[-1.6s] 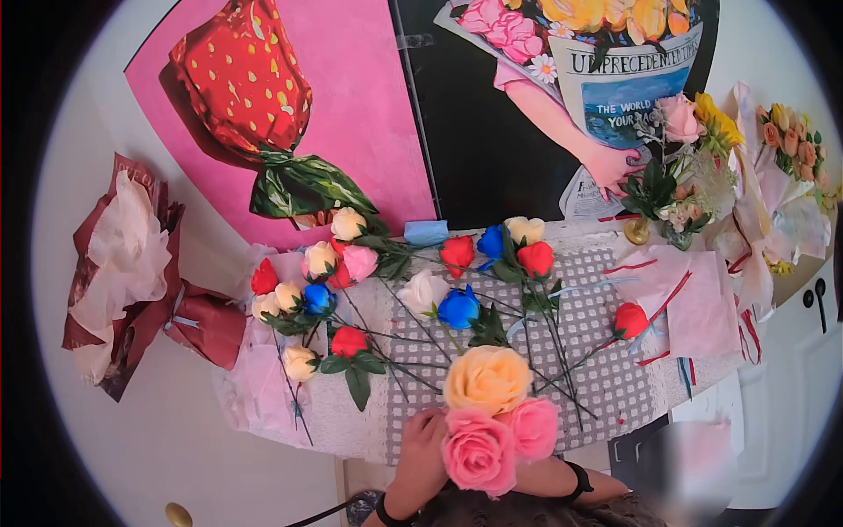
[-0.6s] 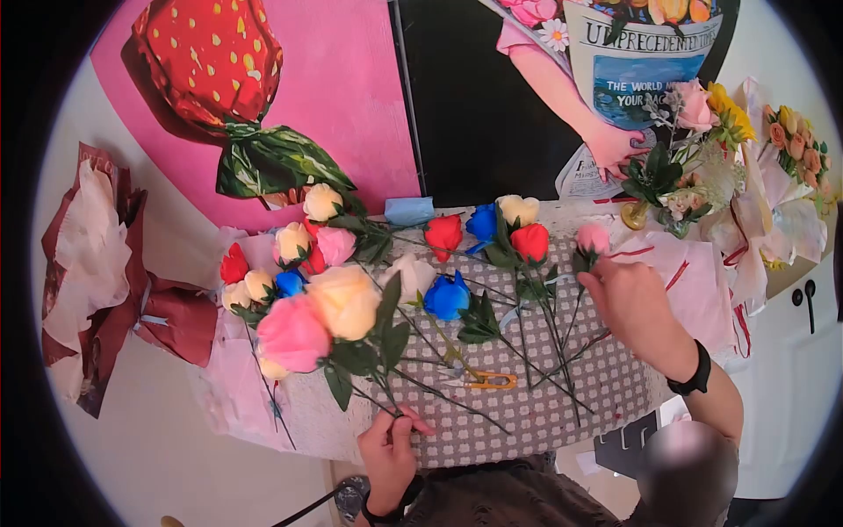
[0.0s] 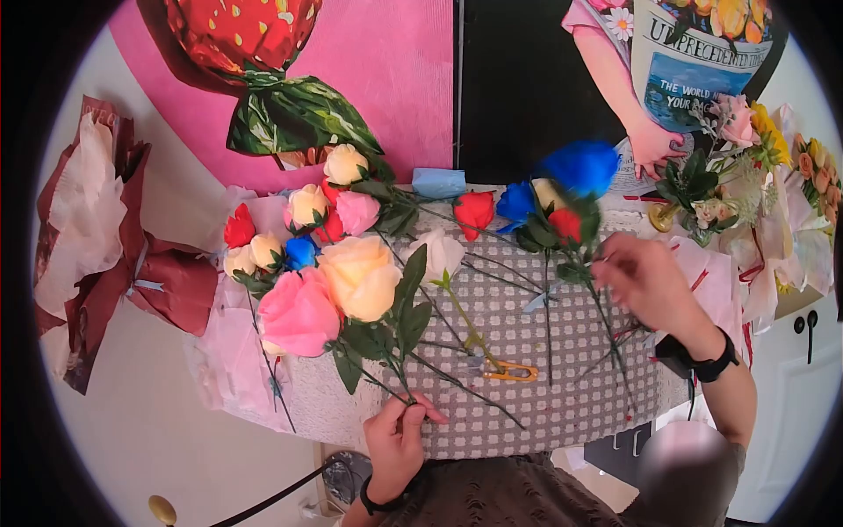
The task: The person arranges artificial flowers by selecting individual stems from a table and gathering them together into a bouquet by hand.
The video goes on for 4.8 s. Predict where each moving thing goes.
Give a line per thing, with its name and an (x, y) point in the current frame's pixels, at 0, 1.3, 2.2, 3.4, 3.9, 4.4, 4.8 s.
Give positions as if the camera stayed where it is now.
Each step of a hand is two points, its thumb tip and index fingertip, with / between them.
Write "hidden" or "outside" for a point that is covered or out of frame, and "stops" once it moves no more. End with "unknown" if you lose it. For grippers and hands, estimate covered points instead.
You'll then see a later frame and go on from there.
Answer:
bouquet with peach and pink roses: (349, 314) (300, 272) (384, 197) (479, 366) (490, 432) (510, 392) (520, 313)
blue rose: (581, 184) (637, 209) stops
large red rose: (473, 211) (470, 205) (601, 122) (536, 379) (516, 433) (525, 385) (527, 302)
left hand: (418, 402)/(428, 406) (362, 396)/(377, 406) (383, 352)/(397, 358) (434, 426)/(430, 415) (415, 424)/(426, 401) (419, 423)/(429, 402) (449, 421)/(454, 401)
right hand: (601, 269)/(609, 273) (477, 218)/(480, 189) (616, 125)/(619, 80) (465, 427)/(462, 376) (481, 448)/(467, 420) (460, 436)/(436, 403) (473, 401)/(477, 375)

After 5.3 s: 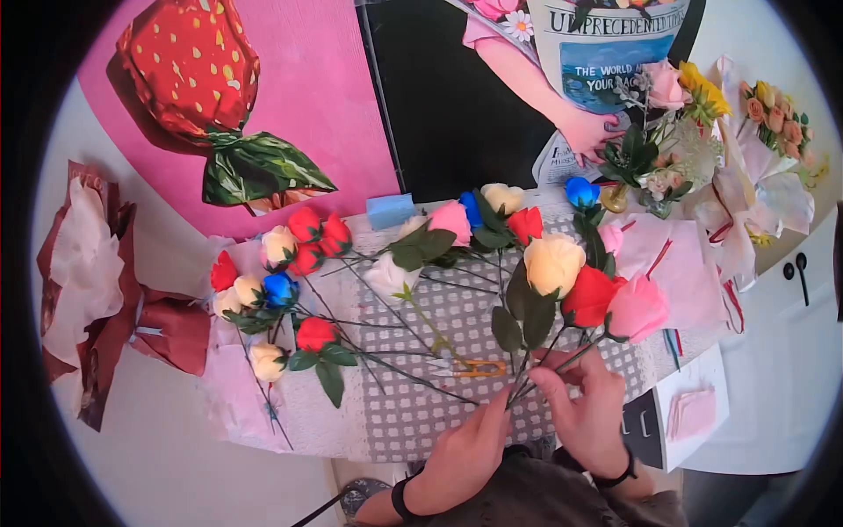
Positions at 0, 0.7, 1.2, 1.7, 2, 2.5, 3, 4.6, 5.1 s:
bouquet with peach and pink roses: (573, 310) (557, 312) (531, 378) (529, 388) (538, 373) (509, 386) (456, 380) (456, 385) (452, 378)
large red rose: (589, 299) (573, 310) (570, 347) (575, 363) (587, 343) (557, 368) (505, 361) (514, 375) (502, 356)
left hand: (501, 420)/(500, 384) (471, 429)/(491, 372) (510, 500)/(388, 337) (539, 429)/(516, 323) (509, 435)/(452, 327) (525, 421)/(511, 370) (494, 401)/(475, 364) (416, 384)/(448, 364) (462, 434)/(463, 402)
right hand: (534, 375)/(557, 361) (525, 369)/(524, 347) (531, 387)/(504, 357) (520, 408)/(520, 343) (519, 396)/(531, 349) (501, 416)/(508, 373) (489, 390)/(503, 350) (493, 397)/(491, 357) (479, 395)/(478, 352)

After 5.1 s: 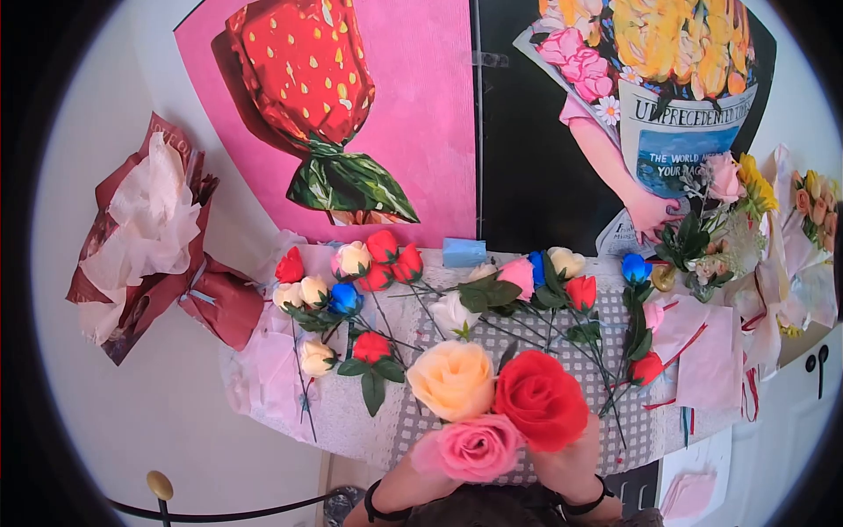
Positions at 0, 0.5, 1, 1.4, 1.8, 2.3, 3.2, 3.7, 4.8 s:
bouquet with peach and pink roses: (494, 411) (408, 349) (428, 342) (375, 346) (327, 350) (337, 363) (387, 369) (332, 357) (391, 395)
large red rose: (540, 401) (421, 322) (457, 322) (384, 325) (319, 328) (348, 340) (435, 340) (563, 251) (486, 391)
white rose: (453, 315) (453, 315) (453, 315) (453, 315) (453, 315) (475, 265) (485, 325) (616, 277) (545, 406)
left hand: (486, 461)/(496, 434) (468, 418)/(471, 410) (477, 418)/(483, 409) (457, 413)/(465, 418) (397, 403)/(403, 411) (394, 412)/(401, 416) (431, 428)/(435, 410) (403, 396)/(415, 391) (465, 422)/(472, 408)
right hand: (513, 429)/(523, 393) (483, 440)/(468, 428) (486, 439)/(467, 432) (479, 438)/(483, 435) (505, 375)/(515, 369) (462, 349)/(464, 352) (428, 402)/(426, 397) (512, 326)/(511, 322) (508, 427)/(500, 415)

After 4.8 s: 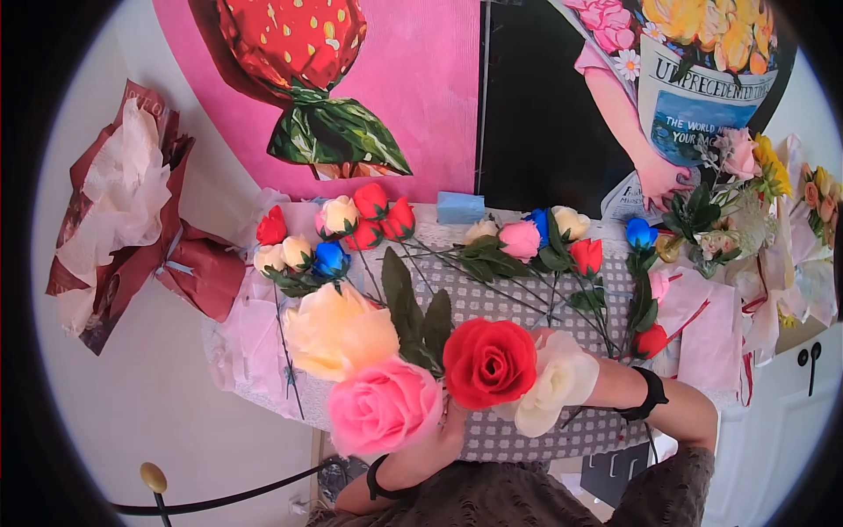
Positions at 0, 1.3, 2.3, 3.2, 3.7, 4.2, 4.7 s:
bouquet with peach and pink roses: (382, 369) (456, 397) (474, 331) (476, 324) (481, 328) (522, 366) (537, 268)
large red rose: (489, 364) (441, 232) stops
white rose: (553, 382) (529, 378) (520, 332) (510, 326) (530, 335) (574, 398) (579, 274)
left hand: (464, 399)/(472, 383) (451, 416)/(457, 382) (472, 422)/(470, 418) (489, 432)/(493, 417) (483, 426)/(496, 425) (482, 421)/(502, 394) (486, 411)/(499, 408)
right hand: (512, 405)/(504, 391) (470, 430)/(450, 385) (462, 402)/(475, 384) (483, 390)/(479, 362) (477, 401)/(461, 397) (492, 409)/(485, 387) (505, 352)/(496, 356)

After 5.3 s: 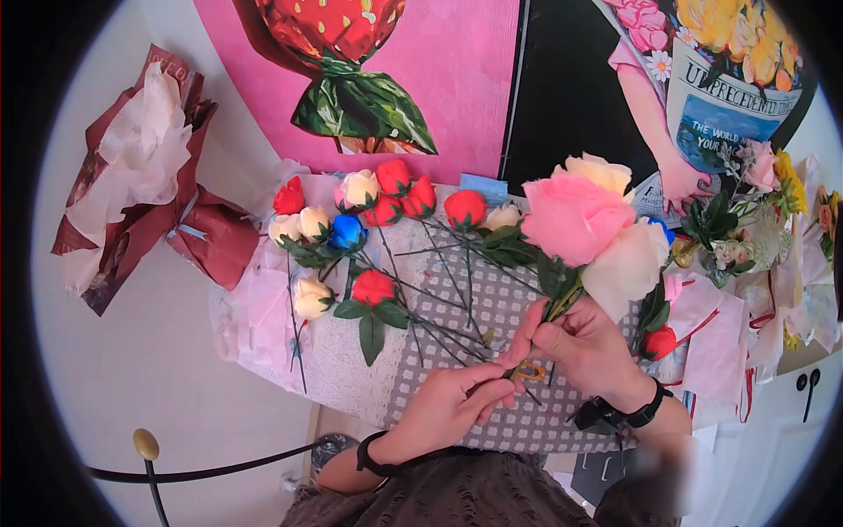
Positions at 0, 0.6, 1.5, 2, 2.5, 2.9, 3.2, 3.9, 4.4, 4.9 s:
bouquet with peach and pink roses: (586, 250) (622, 229) (621, 226) (691, 207) (617, 244) (588, 333) (559, 372) (702, 251) (705, 253) (684, 268)
large red rose: (465, 211) (465, 211) (465, 211) (465, 211) (490, 211) (512, 268) (530, 294) (405, 199) (397, 217) (397, 217)
white rose: (623, 269) (671, 229) (665, 226) (729, 216) (648, 271) (608, 386) (583, 423) (722, 280) (724, 279) (699, 304)
pink rose with leaves: (540, 228) (540, 228) (540, 228) (540, 228) (540, 228) (540, 228) (540, 228) (540, 228) (540, 228) (490, 126)
left hand: (507, 393)/(518, 381) (498, 411)/(521, 386) (486, 404)/(514, 380) (452, 330)/(447, 313) (485, 352)/(490, 340) (508, 350)/(511, 339) (518, 377)/(534, 343) (436, 297)/(428, 308) (463, 252)/(458, 233) (510, 225)/(512, 223)
right hand: (531, 333)/(525, 334) (590, 310)/(567, 318) (595, 311)/(566, 325) (644, 273)/(630, 277) (567, 319)/(553, 311) (552, 372)/(533, 336) (536, 400)/(526, 361) (648, 295)/(640, 289) (653, 299)/(643, 295) (623, 319)/(620, 312)

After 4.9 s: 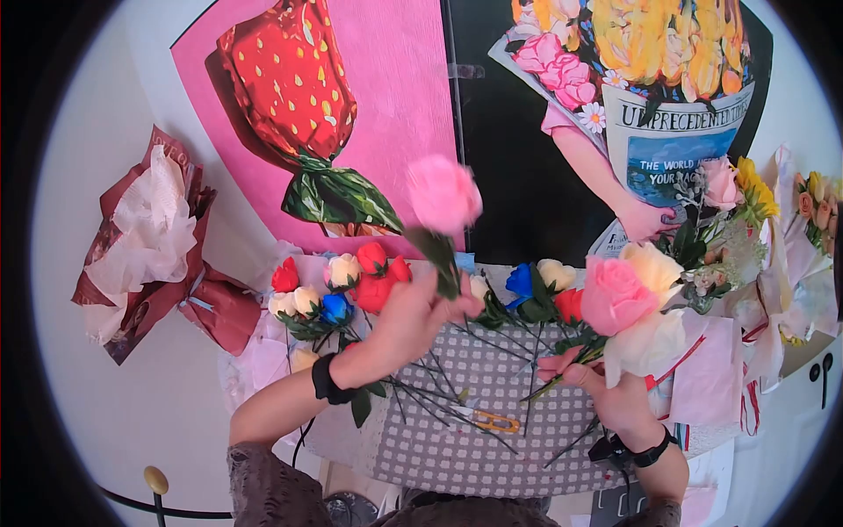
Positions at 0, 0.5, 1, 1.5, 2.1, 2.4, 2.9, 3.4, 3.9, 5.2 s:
bouquet with peach and pink roses: (626, 316) (583, 370) (579, 351) (558, 311) (525, 312) (424, 305) (462, 435) (447, 426) (466, 400) (468, 367)
white rose: (645, 348) (591, 415) (593, 399) (578, 341) (534, 348) (439, 340) (476, 476) (448, 468) (459, 441) (429, 387)
pink rose with leaves: (441, 211) (505, 311) (547, 267) (518, 248) (564, 241) (526, 280) (471, 332) (471, 332) (471, 332) hidden
left hand: (460, 300)/(461, 298) (478, 364)/(487, 349) (499, 379)/(512, 367) (508, 392)/(523, 379) (494, 374)/(504, 362) (437, 377)/(453, 364) (446, 467)/(455, 440) (449, 477)/(455, 434) (437, 468)/(458, 449) (436, 428)/(452, 421)
right hand: (565, 372)/(563, 366) (542, 372)/(522, 342) (523, 393)/(503, 386) (521, 374)/(510, 352) (515, 369)/(507, 348) (534, 369)/(525, 360) (462, 463)/(453, 423) (450, 457)/(458, 411) (447, 458)/(430, 430) (449, 421)/(444, 402)

